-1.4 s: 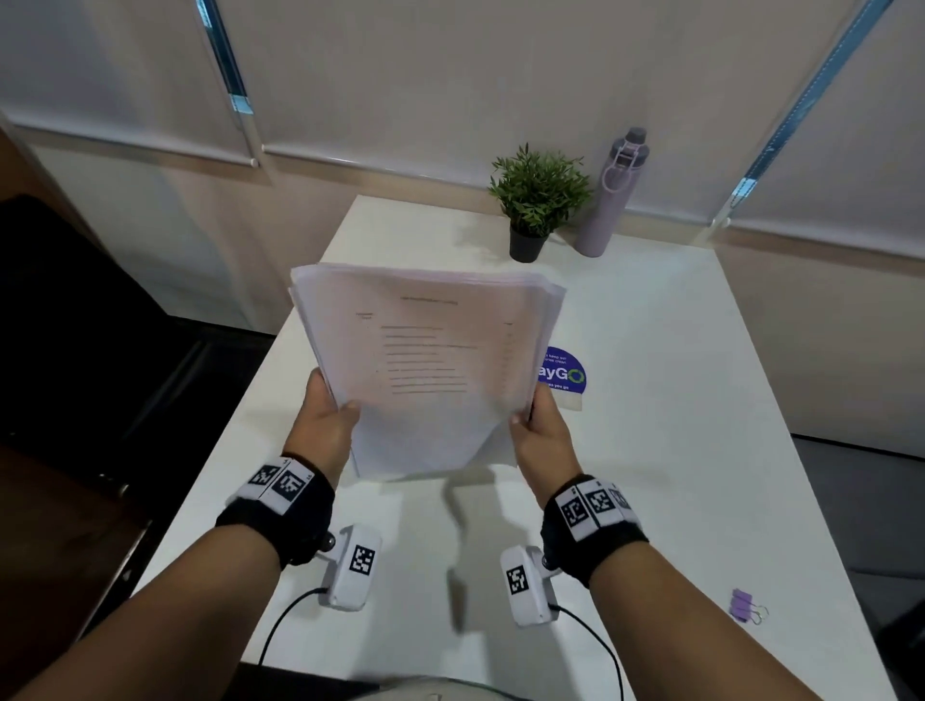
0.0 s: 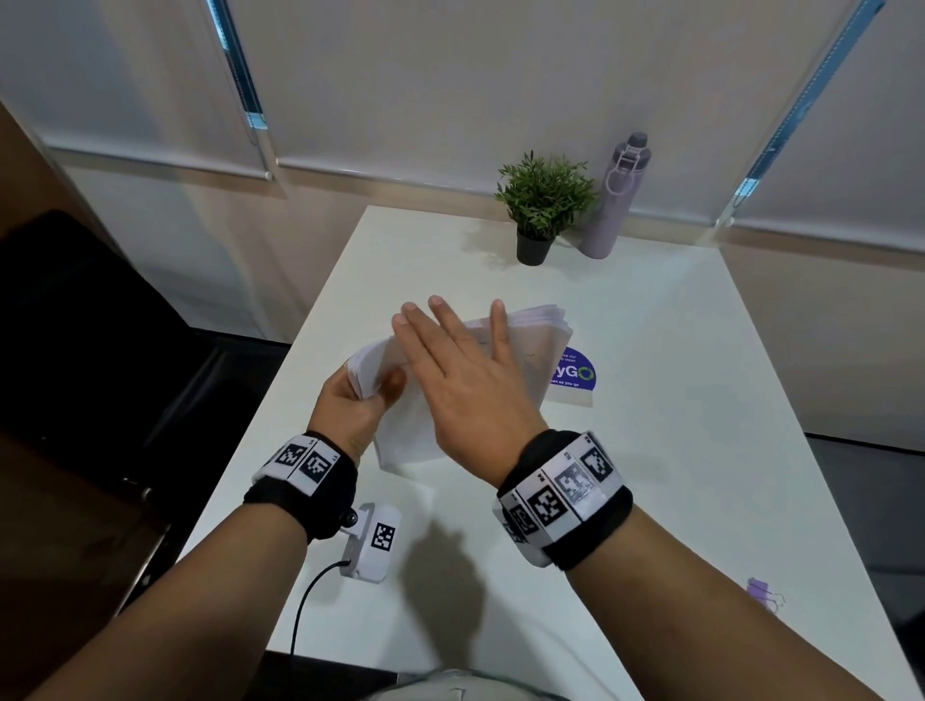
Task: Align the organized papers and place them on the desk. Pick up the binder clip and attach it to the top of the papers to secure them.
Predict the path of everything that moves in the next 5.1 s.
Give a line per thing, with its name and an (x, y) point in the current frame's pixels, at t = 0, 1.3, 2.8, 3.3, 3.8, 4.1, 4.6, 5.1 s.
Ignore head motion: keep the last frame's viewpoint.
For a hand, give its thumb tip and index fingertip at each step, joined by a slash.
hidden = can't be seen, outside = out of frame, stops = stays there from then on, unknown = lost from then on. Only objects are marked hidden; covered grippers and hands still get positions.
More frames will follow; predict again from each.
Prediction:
stack of printed white papers: (422, 397) (455, 387) (475, 470) (477, 539) stops
purple binder clip: (760, 591) (760, 591) (760, 591) (760, 591) (705, 549) (676, 526) (633, 493) (531, 405)
left hand: (404, 373)/(402, 356) (385, 342)/(366, 306) (424, 439)/(420, 418) (424, 507)/(418, 489) (422, 508)/(411, 488) (422, 508)/(410, 488) (423, 508)/(410, 487) (421, 504)/(430, 476)
right hand: (451, 379)/(408, 320) (543, 359)/(544, 293) (533, 441)/(528, 425) (604, 496)/(595, 484) (720, 583)/(730, 572) (659, 515)/(644, 496) (628, 488)/(641, 502) (535, 407)/(531, 404)

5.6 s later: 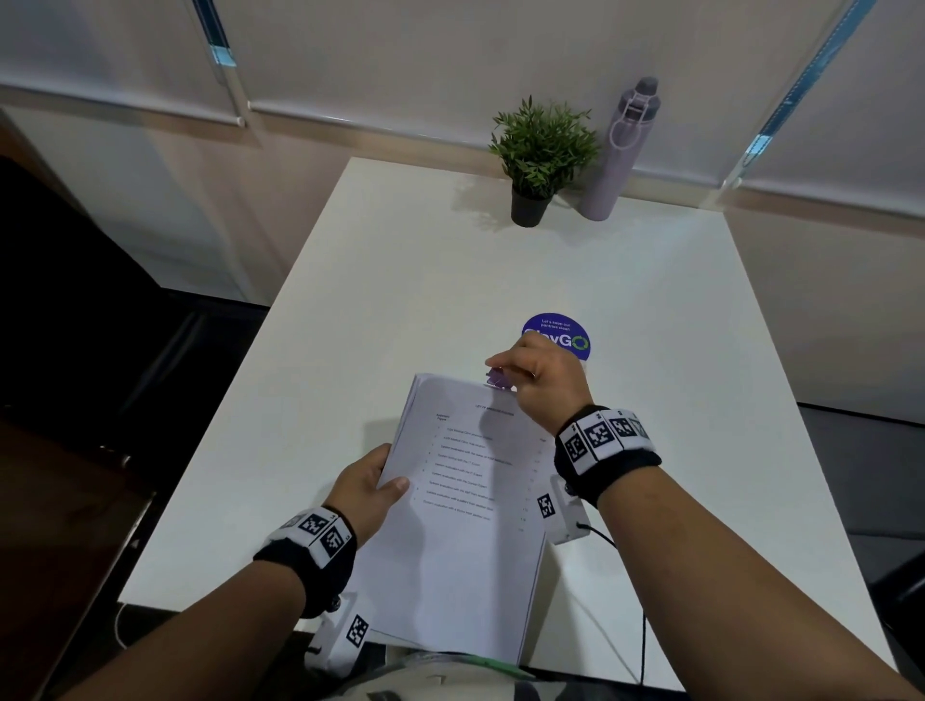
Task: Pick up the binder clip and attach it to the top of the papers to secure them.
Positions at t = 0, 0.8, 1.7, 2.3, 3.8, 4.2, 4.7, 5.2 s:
stack of printed white papers: (462, 513) (454, 510) (448, 503) (455, 502) (448, 487) (412, 398) (434, 379) (453, 329)
purple binder clip: (499, 379) (492, 384) (475, 388) (489, 390) (484, 374) (386, 278) (430, 293) (467, 261)
left hand: (404, 477)/(418, 448) (399, 473)/(414, 448) (388, 467)/(401, 443) (398, 463)/(411, 438) (387, 451)/(402, 428) (360, 403)/(356, 377) (374, 426)/(364, 395) (330, 466)/(312, 428)
right hand: (509, 368)/(493, 362) (512, 372)/(490, 369) (489, 385)/(486, 363) (494, 401)/(491, 370) (531, 370)/(523, 367) (497, 433)/(493, 417) (504, 422)/(492, 425) (501, 381)/(494, 379)

